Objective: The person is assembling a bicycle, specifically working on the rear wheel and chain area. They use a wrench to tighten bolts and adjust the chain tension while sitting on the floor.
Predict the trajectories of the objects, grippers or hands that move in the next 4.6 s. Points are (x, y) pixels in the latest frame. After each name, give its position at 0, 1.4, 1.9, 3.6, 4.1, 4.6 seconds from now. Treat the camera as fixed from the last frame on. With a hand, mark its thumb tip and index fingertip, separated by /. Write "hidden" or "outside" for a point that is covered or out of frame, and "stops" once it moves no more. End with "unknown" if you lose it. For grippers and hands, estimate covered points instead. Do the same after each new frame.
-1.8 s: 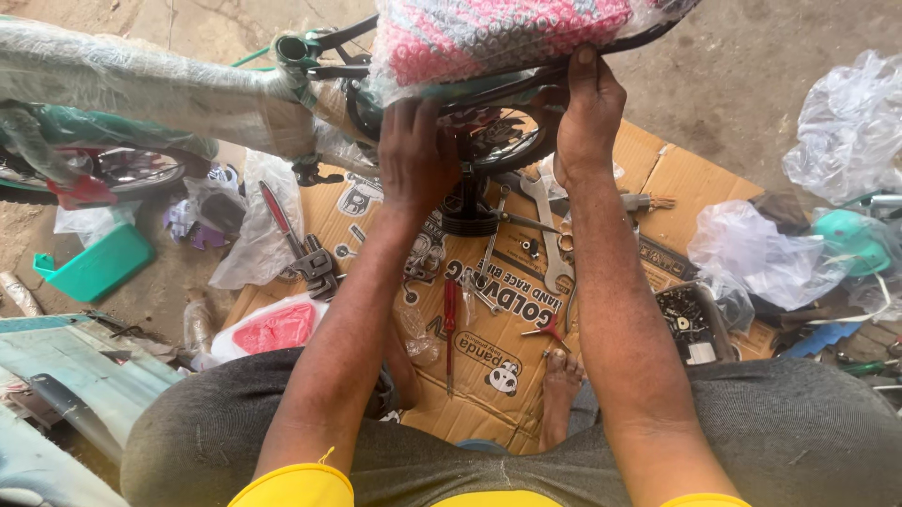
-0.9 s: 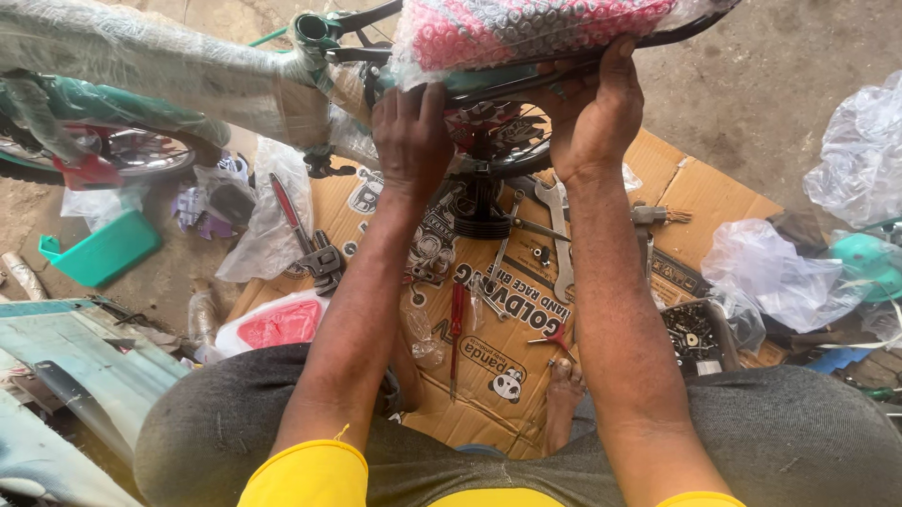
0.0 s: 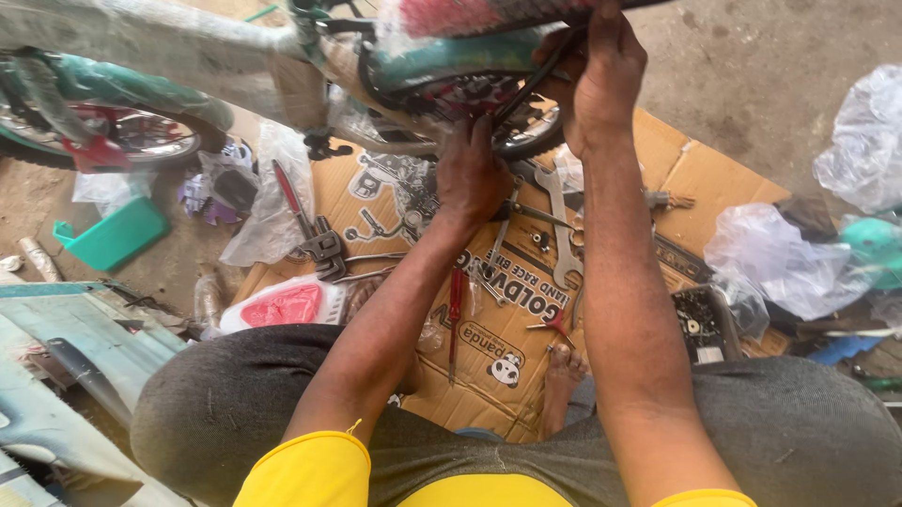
plastic-wrapped teal children's bicycle: (299, 85) (297, 105) (292, 86) (289, 63) stops
rear carrier rack with bubble-wrapped pink cushion: (514, 11) (521, 44) (502, 16) (544, 36) (531, 61) (524, 79)
left hand: (484, 149)/(486, 113) (470, 151)/(462, 151) (469, 134)/(459, 138) (474, 108)/(471, 115) (524, 47)/(503, 1) (532, 38)/outside
right hand: (609, 7)/(571, 20) (512, 140)/(516, 142) (513, 88)/(520, 84) outside stops

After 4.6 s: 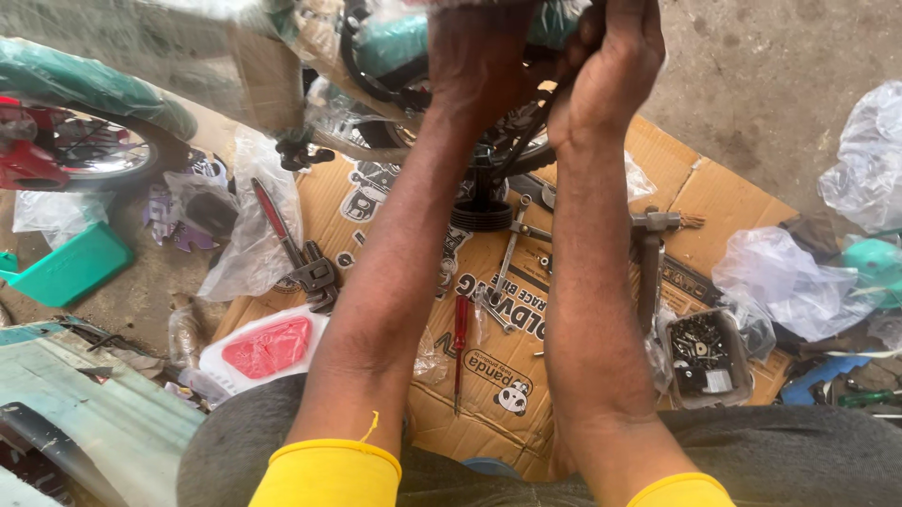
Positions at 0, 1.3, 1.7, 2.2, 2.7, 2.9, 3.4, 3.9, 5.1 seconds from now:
rear carrier rack with bubble-wrapped pink cushion: (547, 106) (541, 69) (547, 74) (538, 56) (562, 51) (571, 48) (577, 48) (572, 52) (552, 39)
left hand: (554, 57)/outside (474, 160)/(466, 131) (464, 141)/(471, 137) (466, 142)/(471, 120) (466, 142)/(478, 141) (466, 150)/(477, 147) (475, 152)/(478, 153) (477, 143)/(479, 145) (483, 118)/(479, 122)
right hand: outside/(604, 7) outside/(586, 39) (488, 176)/(491, 160) (486, 171)/(482, 178) (521, 148)/(526, 128) (516, 142)/(517, 130) (512, 141)/(514, 127) (528, 95)/(545, 76) (583, 12)/(559, 20)

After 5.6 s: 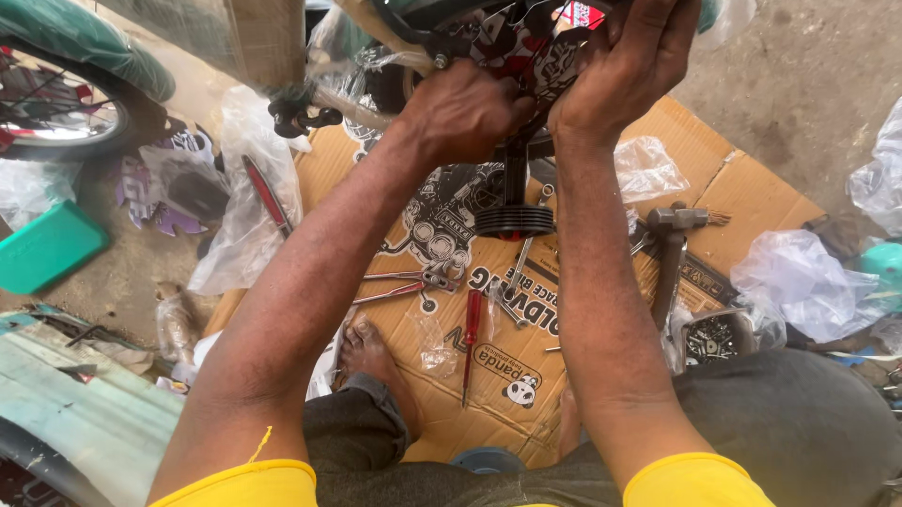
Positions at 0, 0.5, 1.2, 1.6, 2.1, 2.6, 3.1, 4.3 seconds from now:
plastic-wrapped teal children's bicycle: (273, 37) (269, 21) (268, 34) (270, 25) (265, 14) (272, 35) (280, 61) (283, 96)
rear carrier rack with bubble-wrapped pink cushion: (612, 21) (618, 2) outside outside outside (563, 55) (637, 51) (618, 78)
left hand: (521, 109)/(480, 123) (535, 109)/(496, 116) (501, 140)/(495, 123) (514, 144)/(494, 115) (520, 128)/(498, 106) (489, 117)/(489, 110) (508, 159)/(499, 137) (499, 188)/(496, 177)
right hand: outside outside (628, 24)/(622, 22) (546, 145)/(592, 112) (518, 127)/(527, 79) (596, 160)/(600, 149) (556, 234)/(556, 232) (510, 183)/(513, 173)

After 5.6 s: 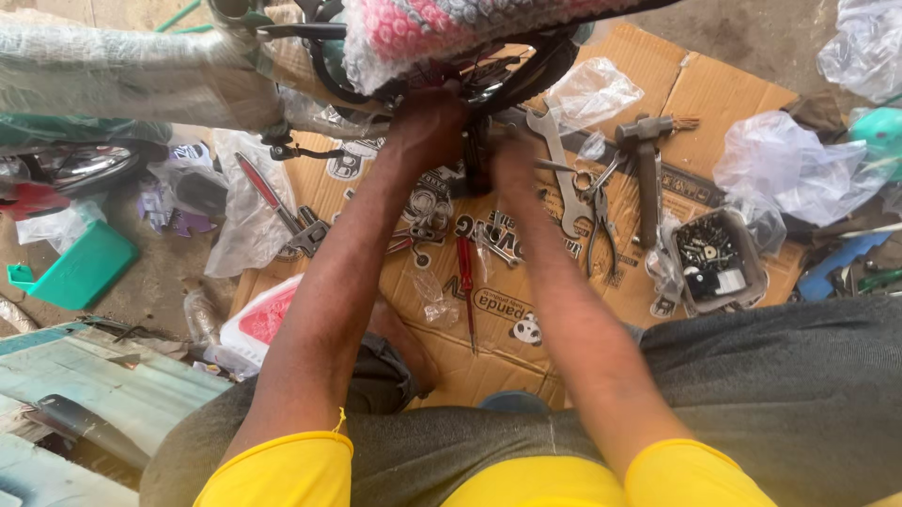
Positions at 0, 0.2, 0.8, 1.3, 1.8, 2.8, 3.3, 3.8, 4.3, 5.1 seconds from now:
plastic-wrapped teal children's bicycle: (251, 85) (252, 87) (252, 92) (243, 88) (238, 89) (220, 47) (220, 39) (217, 34) (214, 29) (228, 52)
rear carrier rack with bubble-wrapped pink cushion: (514, 20) (513, 19) (519, 22) (561, 1) outside outside outside outside outside outside
silver offset ring wrench: (492, 225) (492, 225) (492, 225) (492, 225) (492, 225) (492, 225) (492, 225) (492, 225) (492, 225) (519, 124)
metal scissors with brass handles: (561, 170) (561, 170) (566, 127) (576, 117) stops
left hand: (453, 131)/(456, 122) (448, 131)/(459, 122) (451, 121)/(455, 121) (455, 119)/(452, 121) (447, 127)/(451, 121) (427, 95)/(446, 90) (438, 91)/(453, 89) (443, 76)/(454, 72) (434, 76)/(449, 75) (442, 92)/(451, 87)
right hand: (496, 136)/(497, 126) (521, 170)/(535, 131) (574, 150)/(578, 152) (464, 138)/(451, 127) (447, 137)/(442, 134) (512, 192)/(472, 193) (507, 176)/(469, 164) (519, 188)/(476, 182) (498, 162)/(469, 151) (508, 167)/(507, 169)

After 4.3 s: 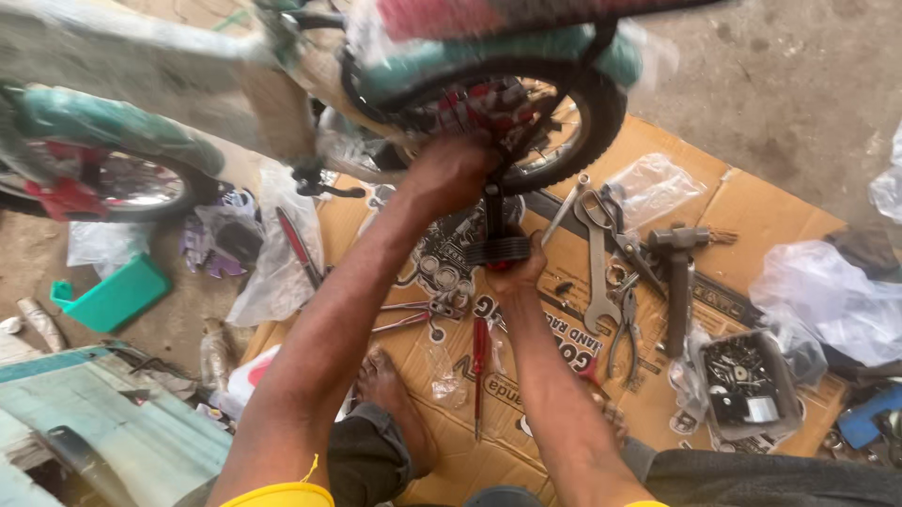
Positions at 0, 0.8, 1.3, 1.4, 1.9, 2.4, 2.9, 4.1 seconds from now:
plastic-wrapped teal children's bicycle: (282, 110) (291, 131) (298, 166) (294, 157) (299, 162) stops
rear carrier rack with bubble-wrapped pink cushion: (543, 11) (579, 47) (652, 90) (659, 71) (655, 82) (654, 85) (602, 98) (652, 83)
silver offset ring wrench: (558, 215) (554, 226) (564, 232) (549, 248) (598, 233) (548, 247) (575, 256) (565, 238)
left hand: (477, 167)/(492, 166) (483, 182)/(493, 178) (505, 218)/(509, 209) (494, 211)/(496, 208) (493, 213)/(490, 209) (496, 226)/(491, 216) (489, 218)/(487, 212) (490, 215)/(494, 210)
right hand: (530, 243)/(503, 229) (539, 249)/(538, 249) (535, 244)/(535, 245) (534, 248)/(531, 244) (572, 220)/(571, 216) (517, 230)/(513, 224) (586, 241)/(576, 238) (548, 218)/(547, 213)

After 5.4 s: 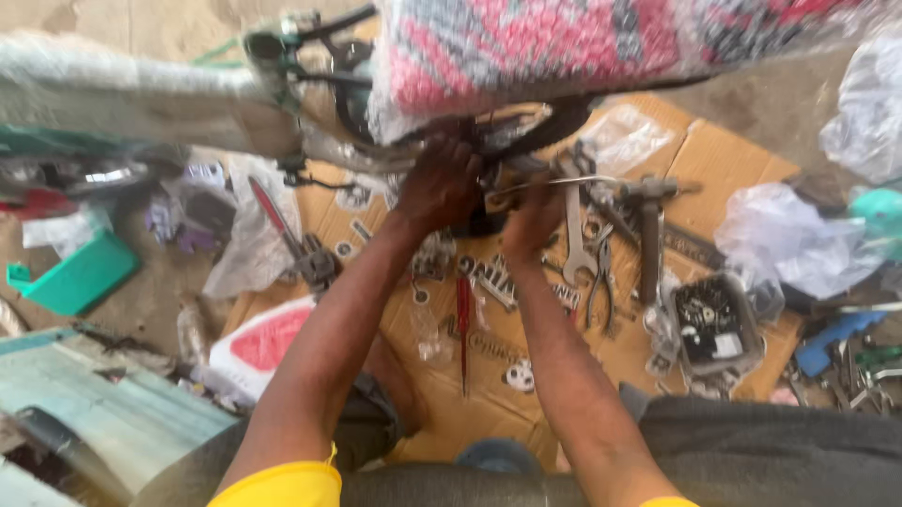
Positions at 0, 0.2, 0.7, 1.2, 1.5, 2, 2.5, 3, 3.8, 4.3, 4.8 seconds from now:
rear carrier rack with bubble-wrapped pink cushion: (606, 39) (612, 32) (619, 26) (621, 30) (622, 25) (630, 24) (629, 26) (626, 31) (598, 43) (602, 41) (633, 20)
silver offset ring wrench: (550, 183) (531, 179) (531, 182) (519, 180) (541, 196) (536, 196) (531, 196) (527, 203) (545, 191) (547, 191) (520, 200)
right hand: (536, 179)/(527, 181) (527, 165)/(519, 170) (541, 163)/(526, 169) (506, 174)/(503, 175) (554, 180)/(542, 184) (546, 179)/(533, 177) (544, 178)/(531, 175) (538, 174)/(531, 178) (534, 185)/(523, 184) (544, 180)/(532, 183) (548, 177)/(532, 179)

